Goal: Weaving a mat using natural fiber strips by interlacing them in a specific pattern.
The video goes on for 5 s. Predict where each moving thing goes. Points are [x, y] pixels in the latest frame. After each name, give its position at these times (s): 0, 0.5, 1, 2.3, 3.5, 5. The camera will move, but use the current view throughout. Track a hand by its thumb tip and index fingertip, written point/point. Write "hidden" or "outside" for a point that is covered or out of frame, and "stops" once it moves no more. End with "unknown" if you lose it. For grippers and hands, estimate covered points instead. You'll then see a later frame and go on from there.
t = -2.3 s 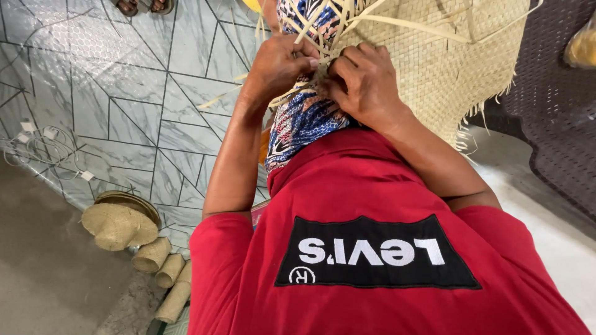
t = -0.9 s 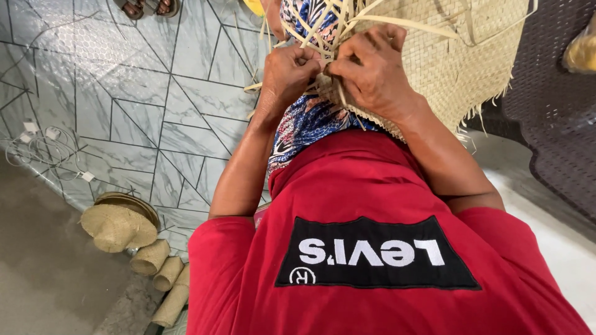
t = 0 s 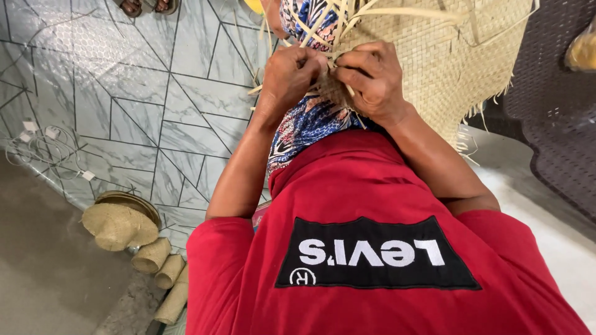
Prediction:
left hand: [322, 60]/[321, 72] [325, 63]/[325, 73] [326, 61]/[327, 70] [326, 49]/[314, 68] [266, 111]/[282, 111] [324, 49]/[321, 57]
right hand: [322, 77]/[337, 72] [334, 34]/[338, 45] [352, 39]/[337, 47] [348, 46]/[344, 50] [342, 44]/[334, 50] [344, 75]/[340, 82]

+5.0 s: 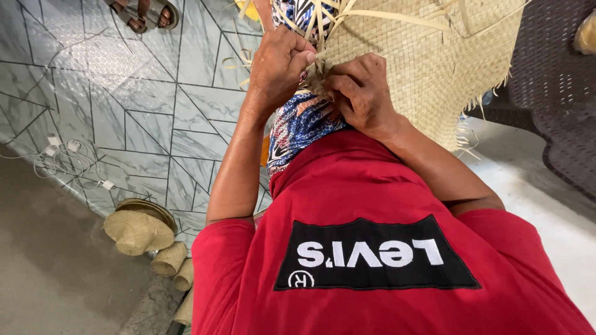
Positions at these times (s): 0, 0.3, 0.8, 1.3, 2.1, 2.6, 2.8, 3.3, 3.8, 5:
woven straw mat with loose strips: [424, 58] [429, 57] [434, 55] [446, 59] [460, 66] [462, 75] [459, 79] [449, 81] [441, 82] [428, 84]
left hand: [309, 53]/[308, 60] [309, 52]/[307, 61] [322, 68]/[311, 80] [322, 53]/[323, 57] [358, 119]/[347, 118] [346, 85]/[357, 89] [353, 105]/[352, 104] [329, 95]/[329, 92] [335, 79]/[331, 69] [326, 70]/[329, 69]
right hand: [331, 77]/[327, 84] [333, 78]/[328, 83] [333, 82]/[336, 81] [339, 74]/[339, 66] [348, 78]/[338, 80] [353, 88]/[346, 89] [366, 88]/[357, 95] [355, 84]/[350, 72] [352, 70]/[353, 72] [313, 139]/[322, 99]

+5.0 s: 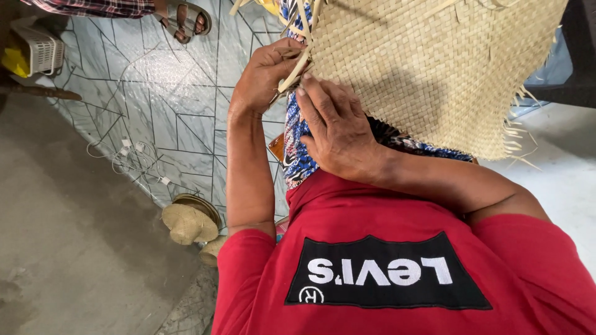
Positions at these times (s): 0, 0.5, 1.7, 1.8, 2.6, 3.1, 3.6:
woven straw mat with loose strips: [428, 67] [425, 61] [412, 56] [412, 56] [394, 39] [379, 38] [377, 36]
left hand: [307, 60]/[310, 59] [298, 63]/[307, 62] [302, 49]/[286, 70] [303, 48]/[289, 69] [303, 48]/[286, 69] stops
right hand: [303, 135]/[300, 91] [303, 133]/[298, 90] [335, 90]/[341, 66] [334, 100]/[337, 76] [308, 125]/[302, 103] [325, 105]/[323, 90] [338, 73]/[333, 58]

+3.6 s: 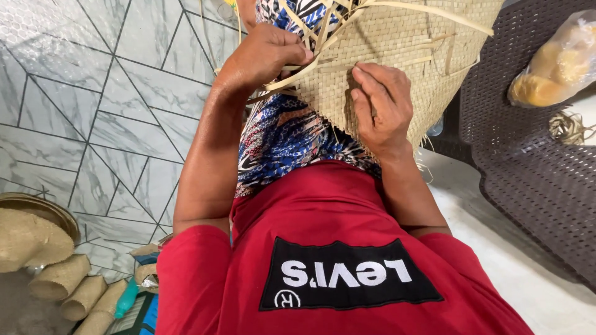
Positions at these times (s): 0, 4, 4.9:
left hand: [310, 55]/[285, 68] [295, 69]/[285, 75] [290, 66]/[284, 74]
right hand: [355, 87]/[356, 72] [353, 69]/[352, 66] [318, 62]/[328, 54]

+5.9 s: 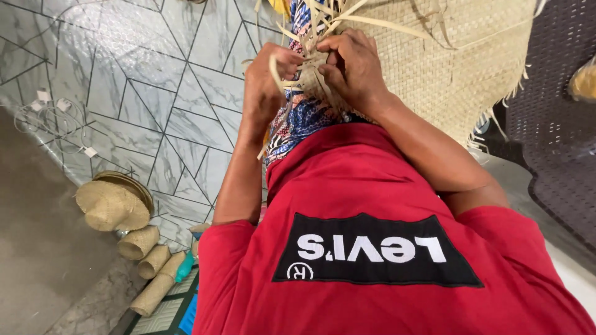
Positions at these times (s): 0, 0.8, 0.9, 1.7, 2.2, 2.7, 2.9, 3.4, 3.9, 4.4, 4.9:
woven straw mat with loose strips: [425, 60] [415, 54] [417, 58] [420, 49] [426, 51] [428, 50] [431, 49] [429, 48] [425, 51] stops
left hand: [283, 51]/[298, 68] [268, 93]/[276, 92] [291, 89]/[291, 78] [302, 70]/[298, 54] [303, 54]/[298, 55] [302, 63]/[300, 56] [304, 56]/[299, 52] [299, 60]/[292, 46] [304, 48]/[292, 52] [305, 68]/[300, 54] [306, 50]/[293, 56]
right hand: [322, 68]/[324, 50] [321, 70]/[319, 56] [319, 70]/[319, 54] [327, 85]/[325, 63] [334, 63]/[326, 51] [338, 69]/[320, 46] [338, 71]/[320, 43] [337, 74]/[319, 45] [332, 75]/[315, 43] [324, 81]/[318, 47] [324, 81]/[317, 47]

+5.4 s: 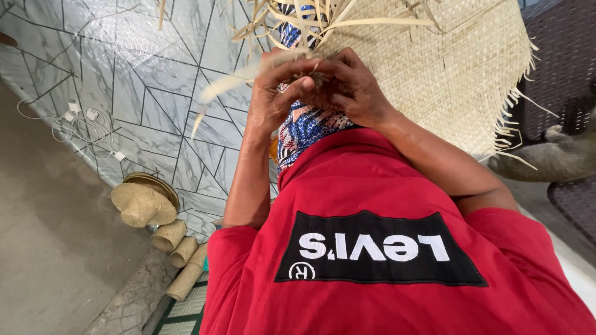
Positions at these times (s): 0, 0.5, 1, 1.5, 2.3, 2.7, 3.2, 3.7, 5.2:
woven straw mat with loose strips: [426, 65] [423, 64] [426, 64] [430, 64] [426, 63] [423, 64] [411, 68] [403, 68] [406, 70]
left hand: [309, 80]/[313, 61] [294, 83]/[288, 73] [295, 86]/[287, 77] [249, 69]/[229, 70] [299, 82]/[295, 80] [297, 88]/[298, 79] [298, 90]/[293, 83] [303, 84]/[293, 79] [298, 79]/[300, 75]
right hand: [331, 93]/[317, 72] [322, 83]/[308, 78] [306, 81]/[306, 62] [324, 78]/[314, 62] [308, 55]/[324, 65] [318, 75]/[323, 74] [314, 70]/[318, 75] [322, 64]/[319, 59] [309, 59]/[301, 44]

